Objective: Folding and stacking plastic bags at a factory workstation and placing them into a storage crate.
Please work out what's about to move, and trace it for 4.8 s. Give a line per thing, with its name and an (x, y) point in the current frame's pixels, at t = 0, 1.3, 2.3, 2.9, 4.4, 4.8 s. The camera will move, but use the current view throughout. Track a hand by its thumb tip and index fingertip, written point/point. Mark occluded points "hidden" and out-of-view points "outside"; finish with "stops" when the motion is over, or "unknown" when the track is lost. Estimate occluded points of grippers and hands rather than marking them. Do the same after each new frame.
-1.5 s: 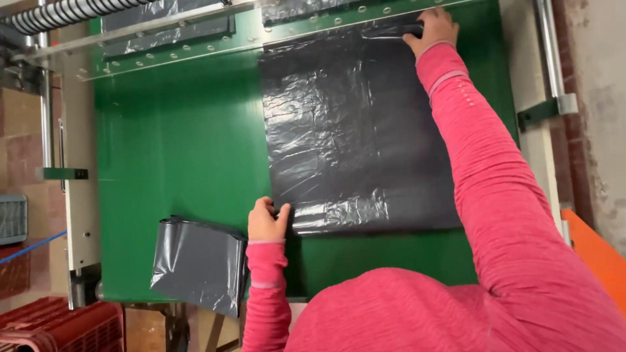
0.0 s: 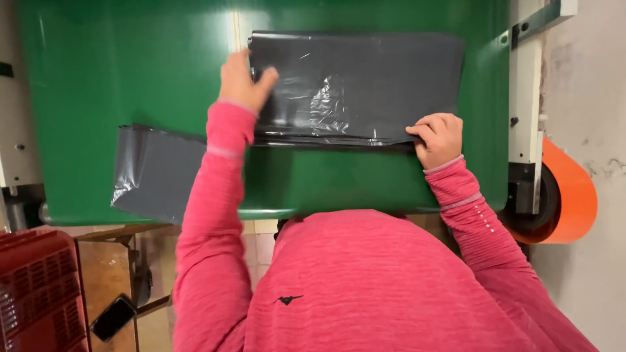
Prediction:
folded dark gray plastic bag bundle: (158, 174) (158, 174) (158, 174) (161, 198) hidden hidden
dark gray plastic bag bundle: (354, 88) (425, 113) (191, 144) (174, 170) outside outside
left hand: (273, 70)/(253, 54) (383, 90)/(369, 74) (132, 152)/(121, 150) (128, 175)/(113, 162) (128, 259)/(125, 259) (178, 221)/(184, 221)
right hand: (422, 129)/(409, 129) (446, 142)/(424, 140) (221, 167)/(225, 151) (168, 171)/(149, 137) (218, 233)/(217, 226) (323, 217)/(326, 213)

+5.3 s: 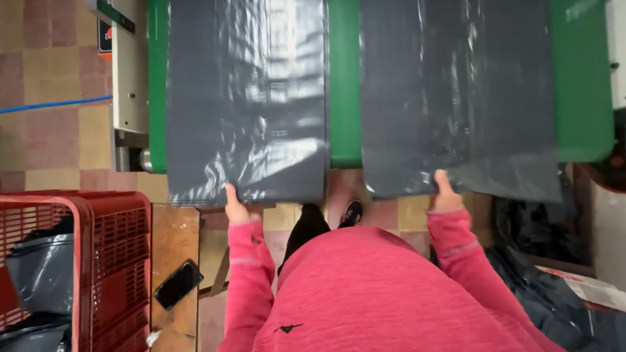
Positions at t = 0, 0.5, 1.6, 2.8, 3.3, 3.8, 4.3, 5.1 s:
dark gray plastic bag bundle: (248, 98) (225, 113) (245, 37) (242, 62) (243, 75) (279, 95) (298, 102) (266, 114)
dark gray plastic bag bundle: (458, 98) (471, 71) (471, 71) (471, 71) (471, 71) (471, 71) (471, 71) (445, 64)
left hand: (226, 189)/(236, 196) (204, 215)/(193, 209) (200, 118)/(186, 119) (161, 41)/(208, 45) (215, 137)/(205, 114) (266, 106)/(272, 119) (254, 99)/(244, 109) (388, 62)/(380, 33)
right hand: (440, 177)/(441, 173) (396, 104)/(367, 70) (339, 102)/(349, 99) (305, 57)/(301, 58) (317, 113)/(306, 105) (282, 156)/(276, 147) (325, 121)/(317, 129) (510, 36)/(519, 10)

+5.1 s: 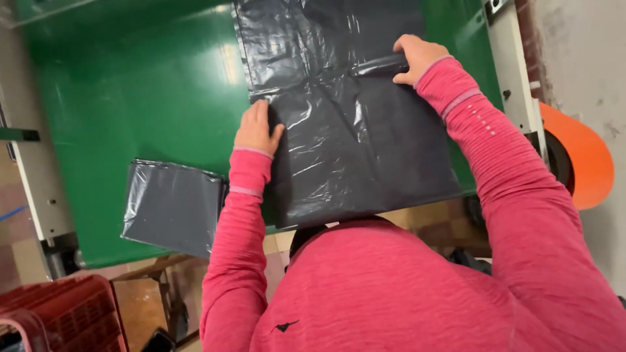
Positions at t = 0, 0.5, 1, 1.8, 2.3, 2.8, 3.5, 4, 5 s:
dark gray plastic bag bundle: (174, 207) (174, 207) (174, 207) (174, 207) (174, 207) (174, 207) (174, 207) (174, 207) (125, 261)
dark gray plastic bag bundle: (347, 108) (336, 57) (334, 42) (336, 67) (341, 97) (349, 117) (396, 112) (287, 169) (120, 246)
left hand: (281, 127)/(264, 102) (231, 66)/(221, 68) (270, 66)/(252, 48) (222, 38)/(261, 42) (263, 103)/(243, 90) (343, 194)/(343, 186) (357, 95)/(333, 91) (227, 203)/(210, 195) (65, 274)/(56, 267)
right hand: (394, 80)/(398, 53) outside outside (395, 5)/(390, 13) (428, 124)/(411, 119) (348, 185)/(337, 168) (425, 150)/(425, 153) (336, 150)/(337, 138) (147, 208)/(137, 197)

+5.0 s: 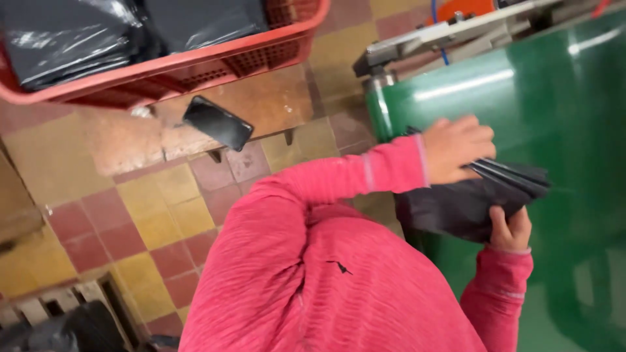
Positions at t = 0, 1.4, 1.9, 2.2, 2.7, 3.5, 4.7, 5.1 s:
dark gray plastic bag bundle: (471, 194) outside stops
dark gray plastic bag bundle: hidden hidden hidden hidden hidden (497, 174) (562, 162) (534, 163)
left hand: (482, 171)/(484, 155) (390, 196)/(390, 195) (427, 247)/(426, 250) (427, 243)/(424, 248) (411, 238)/(405, 239) (402, 201)/(397, 204) (621, 147)/outside (462, 107)/(454, 100)
right hand: (495, 205)/(502, 191) (431, 226)/(428, 220) (424, 323)/(423, 316) (427, 339)/(426, 332) (427, 340)/(426, 331) (442, 349)/(433, 331) (535, 223)/(528, 225) (485, 248)/(483, 249)

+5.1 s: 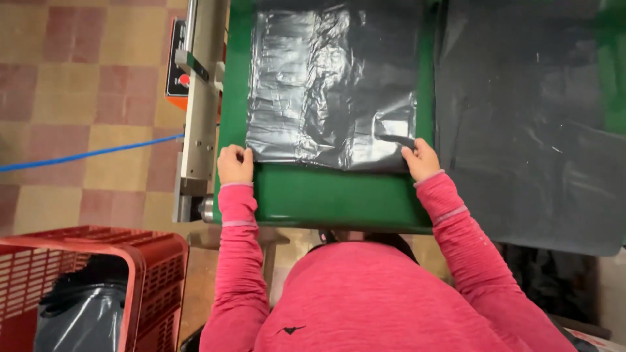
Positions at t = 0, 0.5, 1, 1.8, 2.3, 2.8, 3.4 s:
dark gray plastic bag bundle: (335, 86) (327, 103) (325, 99) (331, 141) (334, 139) (361, 173) (343, 183)
left hand: (251, 151)/(244, 155) (253, 189)/(249, 191) (338, 119)/(327, 100) (248, 110)/(238, 98) (287, 195)/(279, 171) (334, 178)/(334, 182) (303, 174)/(293, 170)
right hand: (403, 150)/(406, 149) (405, 162)/(408, 162) (382, 44)/(389, 13) (394, 145)/(389, 142) (402, 172)/(395, 167) (360, 228)/(355, 219) (447, 211)/(439, 196)

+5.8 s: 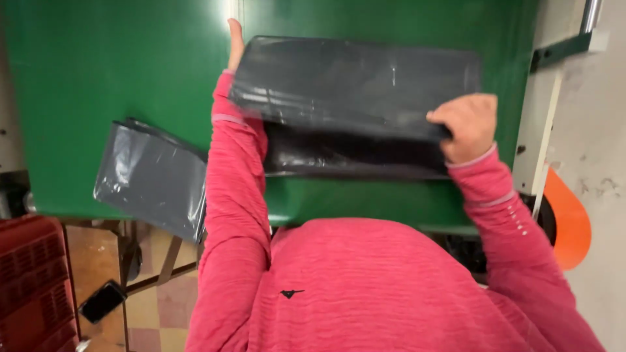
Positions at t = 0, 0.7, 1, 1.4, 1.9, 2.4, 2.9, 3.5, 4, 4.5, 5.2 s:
dark gray plastic bag bundle: (154, 178) (154, 178) (154, 178) (154, 178) (154, 178) (154, 178) (181, 195) (10, 304) outside hidden hidden
dark gray plastic bag bundle: (357, 103) (367, 125) (387, 162) (409, 137) (430, 171) (200, 152) (202, 159) (47, 245) outside outside outside
left hand: (286, 53)/(263, 64) (321, 202)/(320, 195) (371, 159)/(363, 165) (365, 131)/(349, 126) (368, 172)/(362, 164) (100, 175)/(95, 177) (126, 167)/(114, 163) outside outside outside outside
right hand: (448, 120)/(433, 114) (332, 205)/(331, 177) (375, 232)/(365, 221) (427, 194)/(426, 186) (414, 223)/(423, 208) (218, 193)/(222, 177) (211, 196)/(220, 174) (48, 257)/(39, 239) outside outside outside

